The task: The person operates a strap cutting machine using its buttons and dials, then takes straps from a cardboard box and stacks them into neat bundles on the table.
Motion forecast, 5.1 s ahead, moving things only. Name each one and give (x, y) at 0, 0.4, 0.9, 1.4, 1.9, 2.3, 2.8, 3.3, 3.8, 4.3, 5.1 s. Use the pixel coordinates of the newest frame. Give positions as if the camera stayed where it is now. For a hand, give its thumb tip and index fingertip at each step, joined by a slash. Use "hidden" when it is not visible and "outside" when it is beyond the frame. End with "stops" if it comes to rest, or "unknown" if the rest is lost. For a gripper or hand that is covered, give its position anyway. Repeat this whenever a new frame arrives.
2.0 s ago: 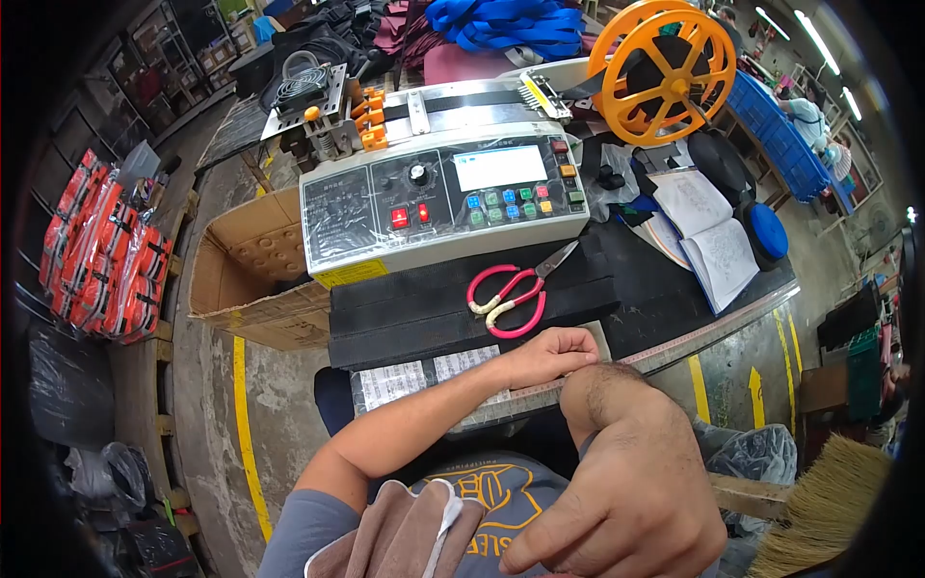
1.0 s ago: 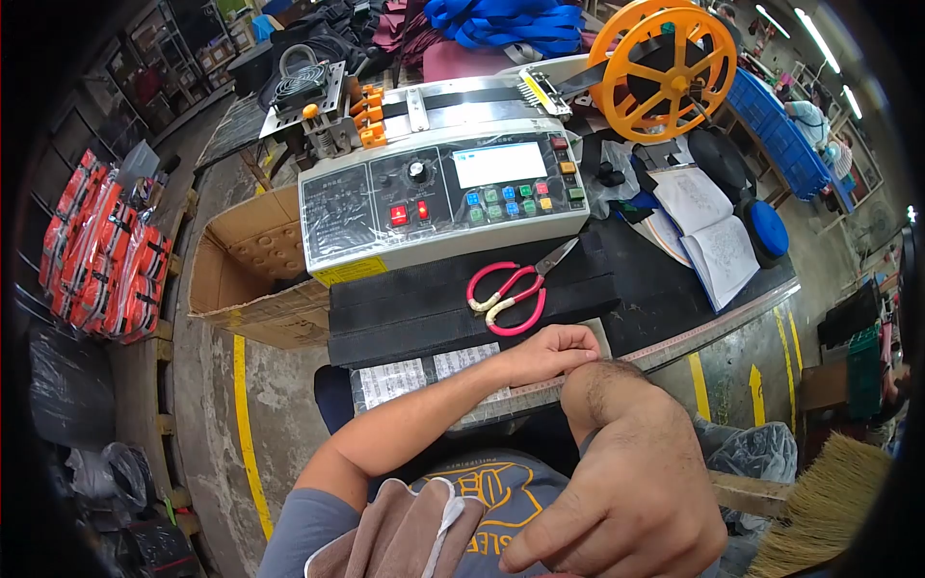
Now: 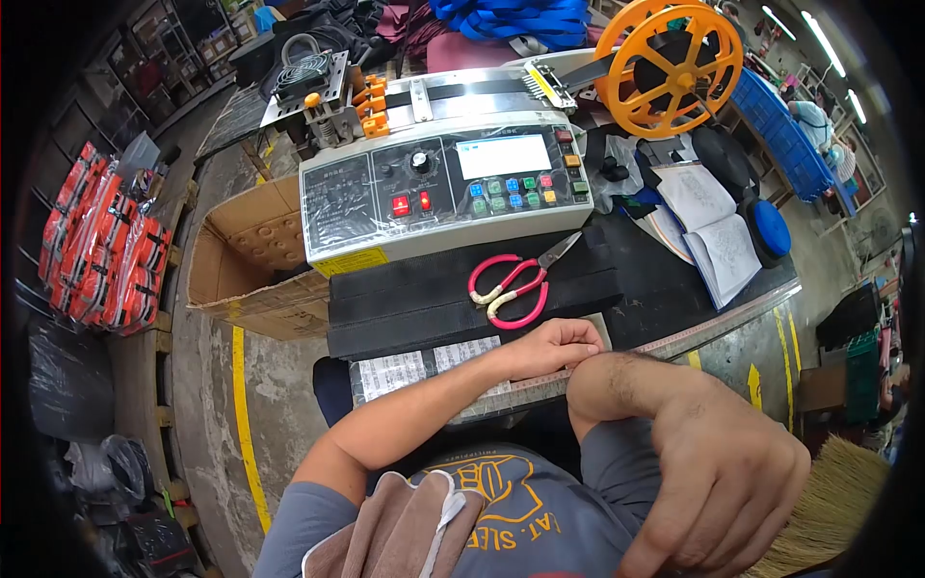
right hand: outside/(700, 564) outside/(697, 562) (751, 562)/(708, 554) (764, 536)/(716, 537) (759, 530)/(725, 534) (746, 532)/(724, 533) (741, 525)/(732, 537) (738, 529)/(723, 541) (737, 569)/(716, 554) outside/(616, 557) (718, 577)/outside

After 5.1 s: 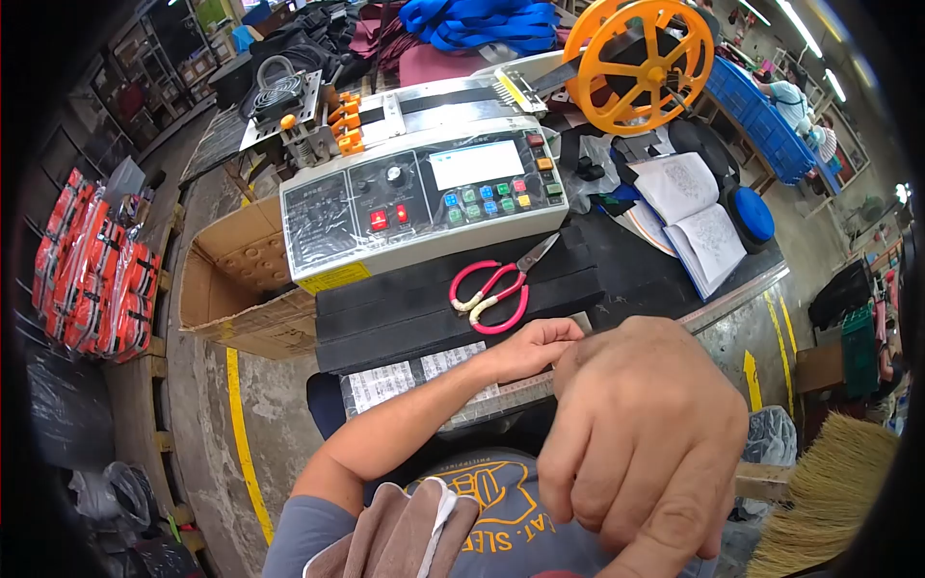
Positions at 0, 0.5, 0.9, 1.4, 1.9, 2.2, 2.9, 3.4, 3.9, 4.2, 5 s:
right hand: (704, 566)/outside outside outside outside outside outside (608, 552)/(608, 518) (717, 573)/(689, 559) (728, 562)/outside (717, 565)/outside (724, 567)/outside

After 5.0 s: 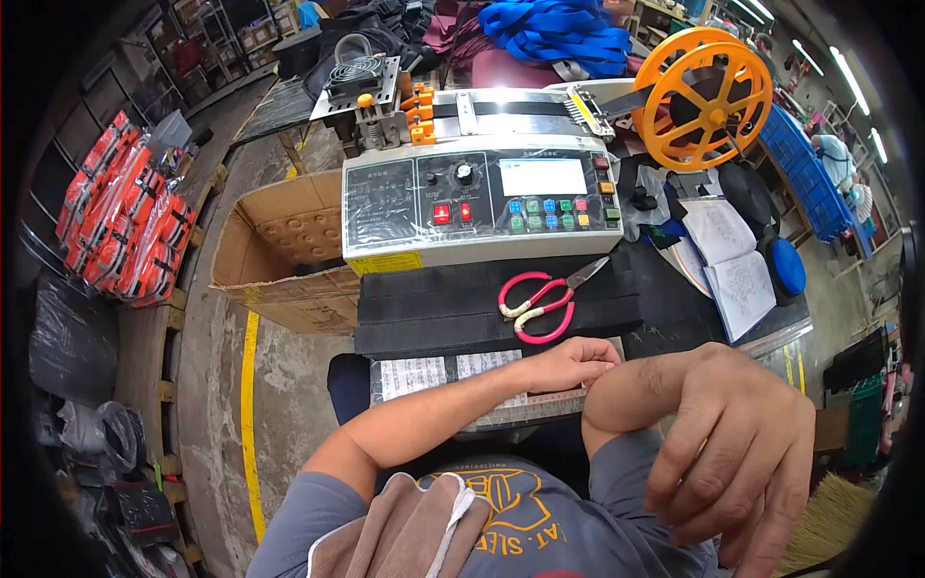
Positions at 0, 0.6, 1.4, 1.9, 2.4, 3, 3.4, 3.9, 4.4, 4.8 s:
right hand: (742, 573)/outside (725, 568)/outside (751, 568)/outside (737, 561)/(735, 554) (738, 559)/(741, 555) (744, 571)/outside (738, 556)/(743, 577) (734, 549)/(750, 571) (735, 560)/outside (734, 557)/(733, 551)

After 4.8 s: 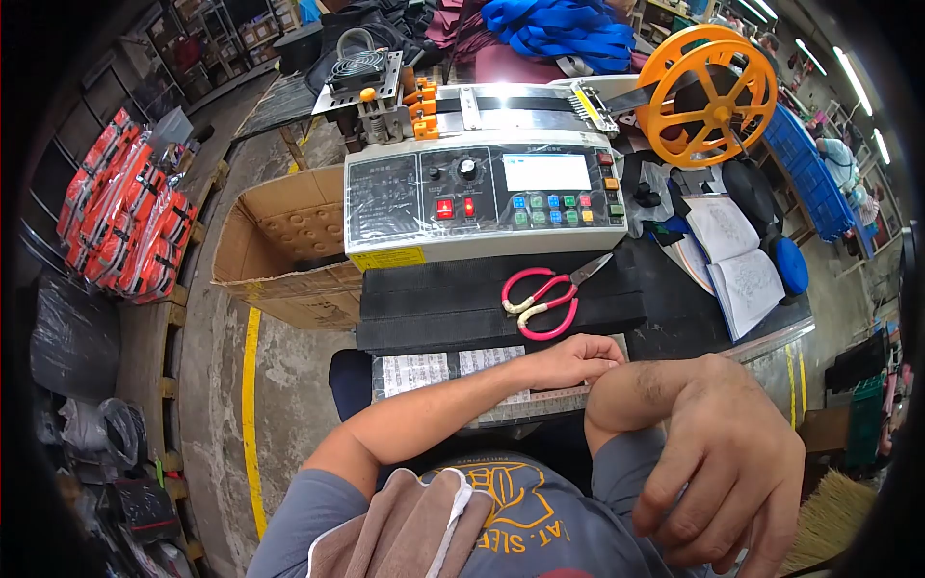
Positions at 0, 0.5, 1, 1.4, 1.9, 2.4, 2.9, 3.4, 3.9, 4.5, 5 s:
right hand: (738, 557)/(738, 551) (737, 571)/outside (730, 577)/outside (736, 572)/outside (722, 564)/outside (733, 567)/outside (748, 541)/(750, 530) (733, 567)/(729, 575) (732, 540)/(735, 517) (736, 572)/(715, 572) (729, 572)/(710, 576)

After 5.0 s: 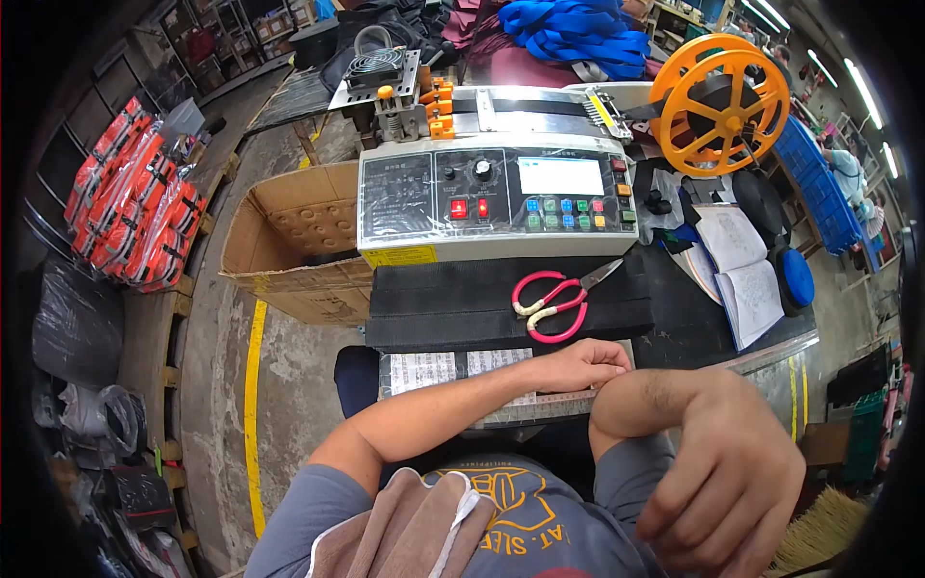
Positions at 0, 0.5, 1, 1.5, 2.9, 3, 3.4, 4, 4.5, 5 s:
right hand: (732, 575)/outside (723, 563)/outside (727, 572)/outside (730, 566)/outside outside outside outside outside (724, 557)/(732, 535) outside/(707, 571)

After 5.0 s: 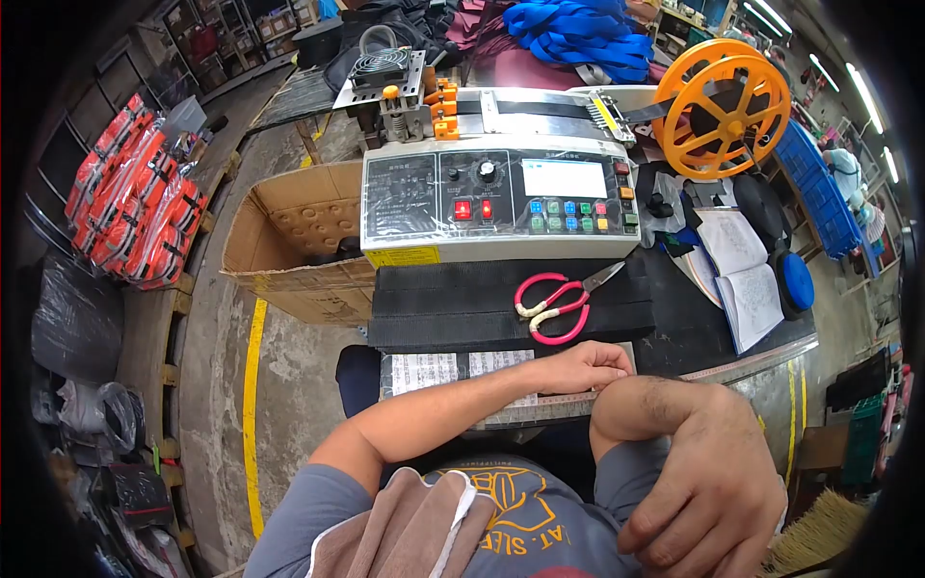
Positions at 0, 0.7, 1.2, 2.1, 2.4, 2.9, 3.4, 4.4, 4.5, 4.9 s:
right hand: outside/(710, 569) outside outside (705, 558)/outside (725, 569)/outside (718, 572)/outside (711, 571)/outside (711, 567)/outside (718, 569)/(718, 576) (755, 541)/(756, 513)

